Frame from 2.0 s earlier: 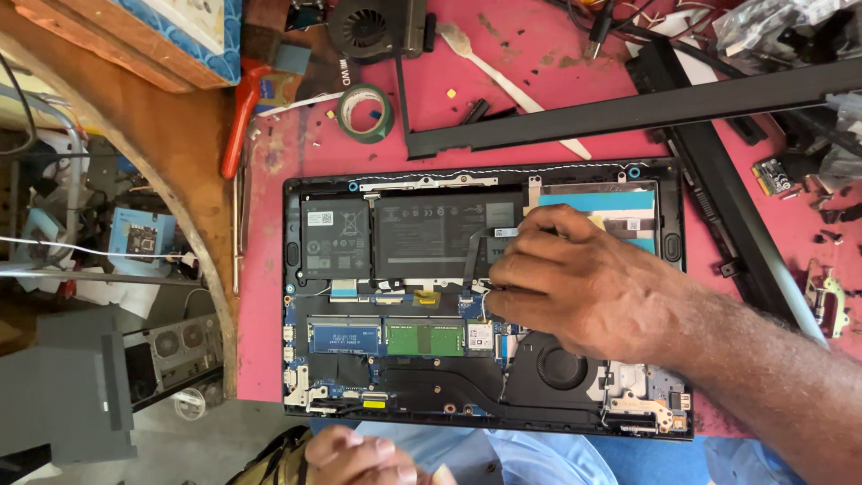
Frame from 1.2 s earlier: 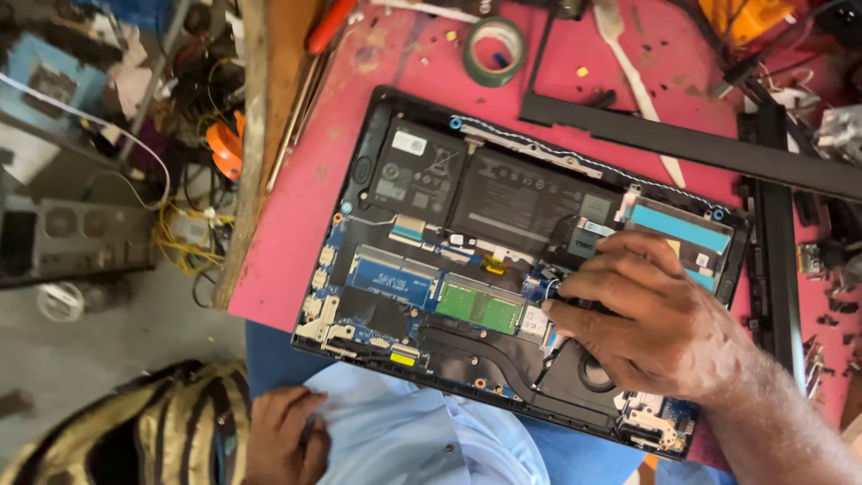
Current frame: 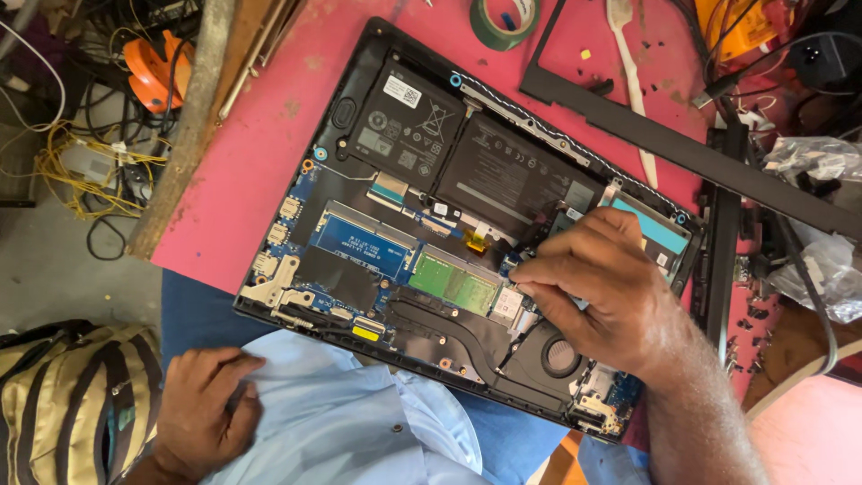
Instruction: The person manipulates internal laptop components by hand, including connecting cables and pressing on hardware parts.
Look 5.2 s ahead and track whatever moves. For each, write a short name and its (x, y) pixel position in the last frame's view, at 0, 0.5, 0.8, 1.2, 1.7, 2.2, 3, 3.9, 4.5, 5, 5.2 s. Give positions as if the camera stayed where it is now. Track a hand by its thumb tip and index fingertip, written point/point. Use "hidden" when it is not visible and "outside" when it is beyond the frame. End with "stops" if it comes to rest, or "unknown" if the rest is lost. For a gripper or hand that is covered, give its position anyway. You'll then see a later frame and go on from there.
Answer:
left hand: (251, 388)/(257, 362) (254, 391)/(256, 363) (255, 389)/(259, 362) (275, 386)/(284, 372) (482, 383)/(495, 344) (505, 327)/(509, 295) (506, 334)/(525, 298) (493, 332)/(524, 302) (499, 332)/(531, 302) (508, 333)/(534, 307) (508, 327)/(530, 303)
right hand: (527, 293)/(523, 279) (536, 278)/(528, 278) (548, 280)/(522, 274) (545, 280)/(523, 273) (544, 288)/(523, 274) (543, 299)/(526, 278) (562, 307)/(557, 285) (555, 304)/(564, 305) (559, 308)/(565, 305) (552, 300)/(561, 303) (552, 297)/(561, 304)

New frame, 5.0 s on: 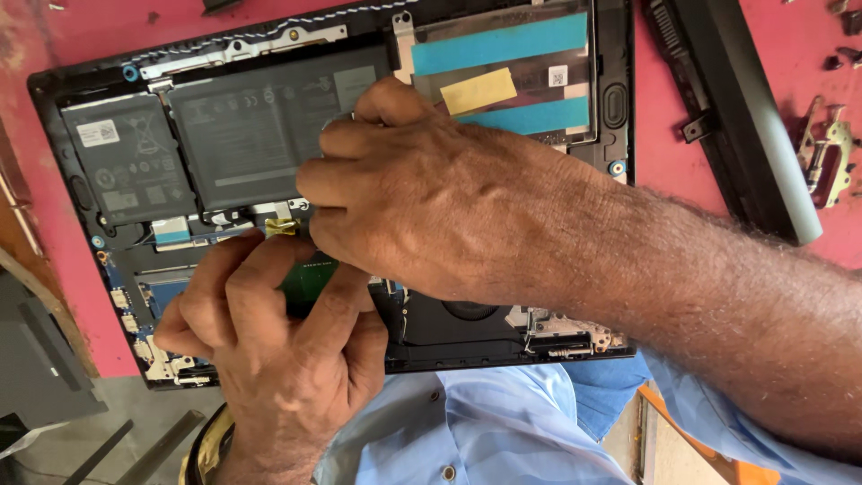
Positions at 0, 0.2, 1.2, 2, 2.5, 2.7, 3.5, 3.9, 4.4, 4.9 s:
left hand: (366, 298)/(369, 258) (364, 291)/(368, 254) (356, 293)/(361, 249) (346, 300)/(340, 260) (338, 309)/(330, 268) (346, 306)/(332, 267) (372, 302)/(352, 262) (376, 299)/(360, 266) (360, 301)/(355, 258) (364, 300)/(355, 260)
right hand: (351, 251)/(380, 240) (354, 246)/(382, 241) (357, 242)/(390, 238) (363, 236)/(377, 235) (372, 230)/(351, 234) (370, 240)/(351, 235) (367, 245)/(347, 231) (360, 243)/(350, 228) (373, 241)/(353, 240) (370, 233)/(345, 240)

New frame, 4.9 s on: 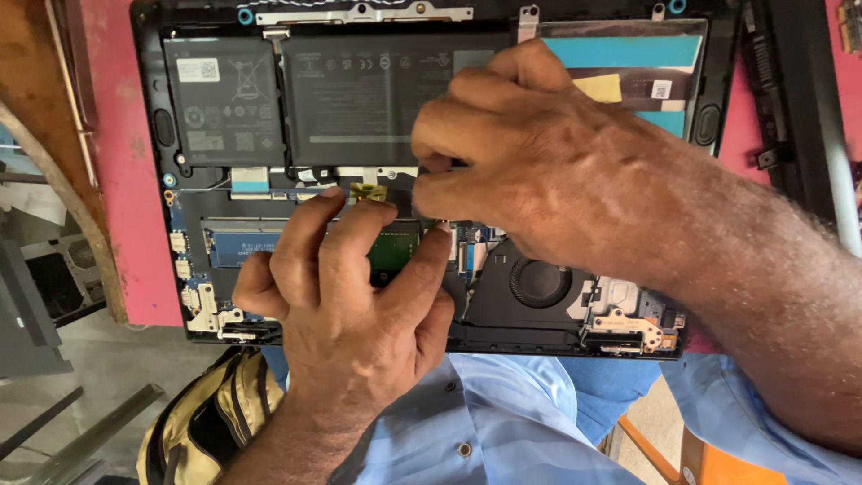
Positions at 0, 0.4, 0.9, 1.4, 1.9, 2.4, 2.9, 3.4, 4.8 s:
thin white antenna cable: (446, 224) (439, 217) (439, 212) (440, 220) (440, 220) (445, 222) (430, 219) (419, 220) (418, 219)
left hand: (434, 279)/(439, 237) (438, 286)/(435, 244) (441, 285)/(430, 245) (440, 281)/(432, 246) (435, 283)/(432, 245) (419, 287)/(419, 236) (412, 295)/(405, 244) (419, 308)/(397, 255) (421, 308)/(409, 256)
right hand: (467, 211)/(445, 213) (482, 206)/(445, 199) (463, 188)/(438, 184) (474, 197)/(441, 199) (464, 198)/(440, 194) (469, 196)/(427, 200) (491, 205)/(422, 206) (473, 199)/(400, 209) (474, 207)/(402, 212)

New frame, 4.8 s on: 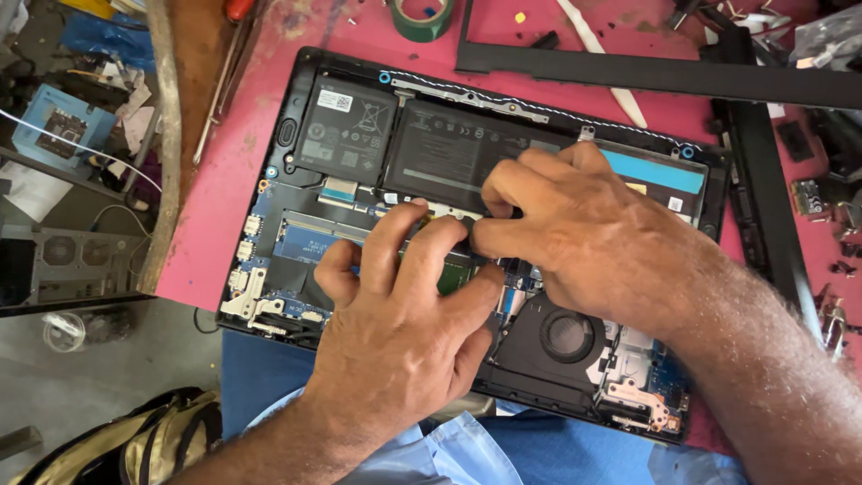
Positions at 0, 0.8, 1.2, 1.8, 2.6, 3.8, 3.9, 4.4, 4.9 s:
thin white antenna cable: (498, 261) (510, 266) (516, 270) (515, 271) (512, 271) (507, 266) (509, 263) (501, 261) (490, 270)
left hand: (480, 337)/(492, 284) (486, 322)/(507, 279) (479, 312)/(503, 278) (482, 326)/(504, 286) stops
right hand: (543, 263)/(491, 251) (533, 254)/(500, 254) (535, 260)/(505, 253) (537, 269)/(498, 254) (530, 261)/(497, 253) (524, 260)/(497, 258) (520, 257)/(499, 253) (521, 257)/(494, 246) (537, 260)/(485, 261)

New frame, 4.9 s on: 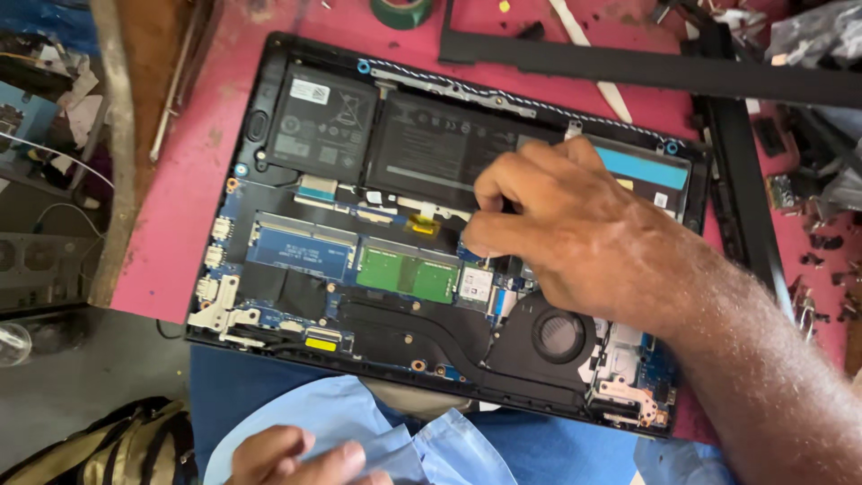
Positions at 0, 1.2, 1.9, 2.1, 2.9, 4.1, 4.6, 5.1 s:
right hand: (534, 247)/(484, 249) (549, 281)/(486, 266) (540, 288)/(484, 267) (538, 290)/(483, 267) (546, 286)/(493, 273) (504, 258)/(502, 242) (496, 269)/(502, 254) (502, 269)/(516, 259)

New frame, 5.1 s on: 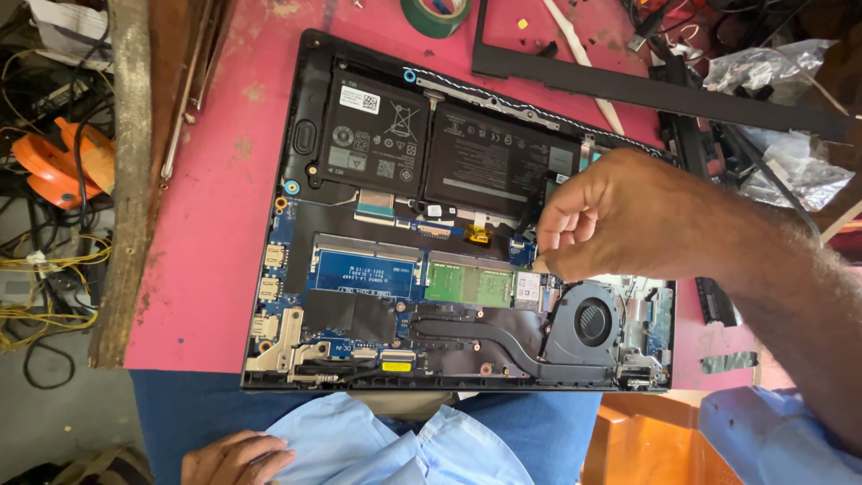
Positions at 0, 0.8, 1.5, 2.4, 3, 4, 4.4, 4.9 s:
left hand: (280, 456)/(289, 448) (271, 446)/(281, 441) (261, 459)/(267, 450) (265, 470)/(273, 455) (261, 477)/(273, 454) (260, 478)/(270, 456) (257, 481)/(270, 458) (254, 484)/(270, 458)
right hand: (547, 269)/(551, 258) (565, 263)/(552, 255) (555, 291)/(539, 276) (549, 273)/(541, 260) (550, 278)/(543, 264) (554, 276)/(550, 273) (555, 274)/(549, 274) (542, 279)/(537, 268)

